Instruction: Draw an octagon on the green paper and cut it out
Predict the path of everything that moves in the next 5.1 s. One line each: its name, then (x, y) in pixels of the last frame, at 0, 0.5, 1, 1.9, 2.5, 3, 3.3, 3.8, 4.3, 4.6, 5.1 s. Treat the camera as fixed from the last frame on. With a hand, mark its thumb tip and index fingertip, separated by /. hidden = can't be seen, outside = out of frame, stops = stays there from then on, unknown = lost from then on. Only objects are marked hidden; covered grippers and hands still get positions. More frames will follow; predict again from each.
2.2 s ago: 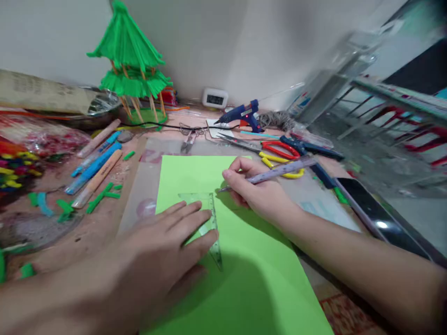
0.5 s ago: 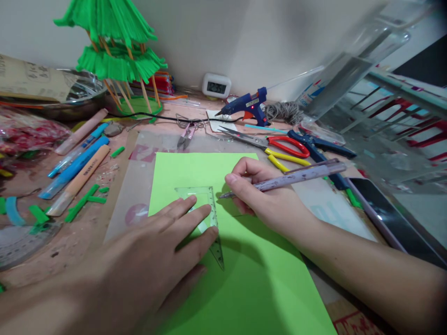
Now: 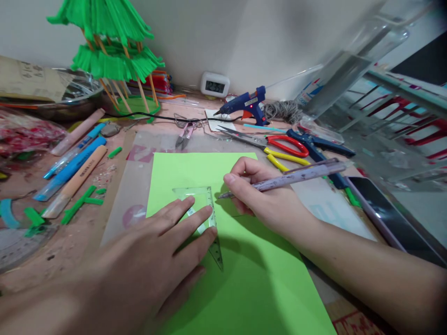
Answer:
purple pen: (281, 181) (280, 182) (279, 182) (274, 181) (269, 181) (268, 182) (269, 181) (269, 182) (269, 183) (270, 185) (274, 192)
left hand: (211, 259)/(213, 235) (213, 257)/(216, 235) (216, 263)/(217, 236) (211, 264)/(213, 237) (208, 264)/(216, 238) (206, 262)/(214, 237) (205, 262)/(212, 237) (202, 261)/(213, 237) (204, 261)/(214, 237) (207, 263)/(215, 237) (212, 258)/(215, 234)
right hand: (213, 176)/(236, 188) (212, 177)/(235, 188) (214, 176)/(236, 188) (222, 172)/(237, 184) (218, 174)/(232, 184) (218, 175)/(232, 186) (219, 173)/(233, 184) (219, 175)/(232, 184) (219, 176)/(233, 186) (219, 178)/(234, 187) (220, 184)/(237, 195)

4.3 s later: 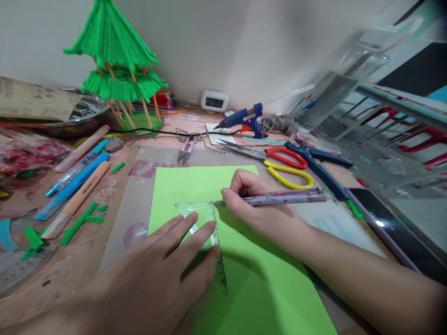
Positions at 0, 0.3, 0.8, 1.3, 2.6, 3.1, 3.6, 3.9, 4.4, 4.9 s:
purple pen: (271, 199) (272, 201) (276, 208) (284, 223) (287, 224) (287, 234) (285, 238) stops
left hand: (207, 283)/(217, 255) (210, 286)/(218, 255) (215, 280)/(218, 252) (216, 287)/(214, 261) (203, 275)/(212, 260) (202, 278)/(210, 256) (196, 281)/(211, 256) stops
right hand: (220, 191)/(235, 201) (221, 193)/(236, 203) (222, 200)/(239, 212) (222, 220)/(242, 231) (222, 230)/(243, 239) (222, 251)/(249, 261) (224, 267)/(250, 272) (223, 269)/(252, 271) (225, 270)/(252, 272) (227, 268)/(252, 271)

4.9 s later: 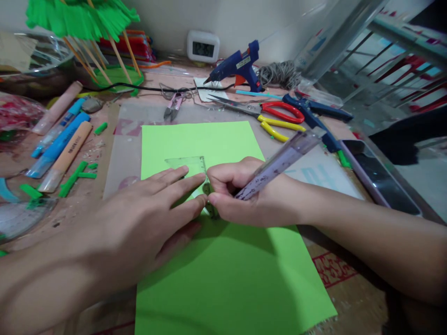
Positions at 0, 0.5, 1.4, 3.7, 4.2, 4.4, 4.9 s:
purple pen: (267, 173) (266, 167) (258, 140) (317, 136) (271, 175) (243, 183) (251, 211)
clear triangular set square: (196, 177) (196, 176) (194, 178) (177, 217) (186, 221) (190, 223) hidden
clear semicircular protractor: (18, 217) (18, 217) (18, 217) (210, 140) (208, 168) (201, 179) (199, 175)
left hand: (190, 218)/(205, 202) (191, 218)/(203, 203) (197, 209)/(206, 200) (168, 150)/(211, 157) (203, 209)/(217, 211) (164, 240)/(177, 247) (182, 222)/(200, 196)
right hand: (214, 204)/(235, 202) (212, 200)/(235, 200) (205, 142)/(224, 147) (249, 75)/(223, 113) (235, 168)/(243, 158) (221, 189)/(227, 182) (223, 207)/(228, 202)

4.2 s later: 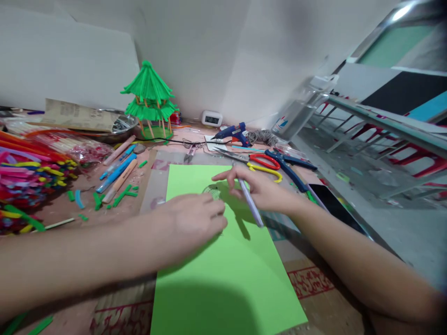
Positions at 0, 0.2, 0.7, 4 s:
purple pen: (250, 201) (235, 207) (239, 226) (243, 231)
clear semicircular protractor: (212, 194) (206, 203) (204, 200) (208, 201)
left hand: (206, 224)/(216, 226) (177, 245)/(186, 250) (191, 233)/(205, 215) unknown
right hand: (228, 196)/(233, 189) (219, 211)/(223, 206) (220, 222)/(224, 218) (228, 219)/(223, 215)

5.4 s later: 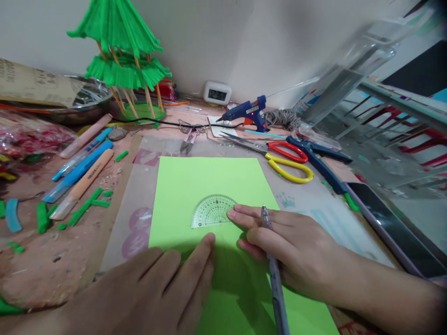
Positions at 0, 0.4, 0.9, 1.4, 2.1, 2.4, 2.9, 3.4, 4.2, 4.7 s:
purple pen: (275, 270) (274, 270) (273, 271) (328, 228) (247, 170) (245, 170) (246, 169) (245, 171) (246, 170) (291, 135)
left hand: (174, 282)/(212, 262) (182, 274)/(209, 249) (223, 283)/(216, 241) unknown
right hand: (248, 243)/(237, 232) (247, 241)/(239, 236) (247, 242)/(238, 238) (237, 206)/(220, 216) (194, 187)/(213, 190) (193, 188)/(212, 190) (193, 187)/(212, 190) (193, 187)/(210, 190) (193, 187)/(211, 190) (196, 153)/(221, 164)

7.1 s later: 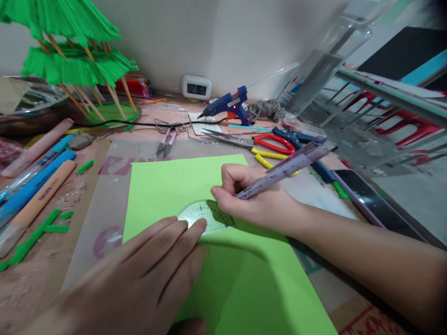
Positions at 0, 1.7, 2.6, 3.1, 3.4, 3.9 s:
purple pen: (274, 176) (245, 183) (247, 215) (234, 234) (254, 224) (300, 260)
clear triangular set square: hidden hidden hidden (143, 255) (202, 240) (205, 242)
clear semicircular protractor: (205, 217) (228, 155) (215, 166) (219, 163) stops
right hand: (212, 192)/(235, 199) (239, 169)/(235, 167) (211, 191)/(216, 191) (200, 229)/(187, 192) (215, 196)/(220, 195) (236, 229)/(237, 225)

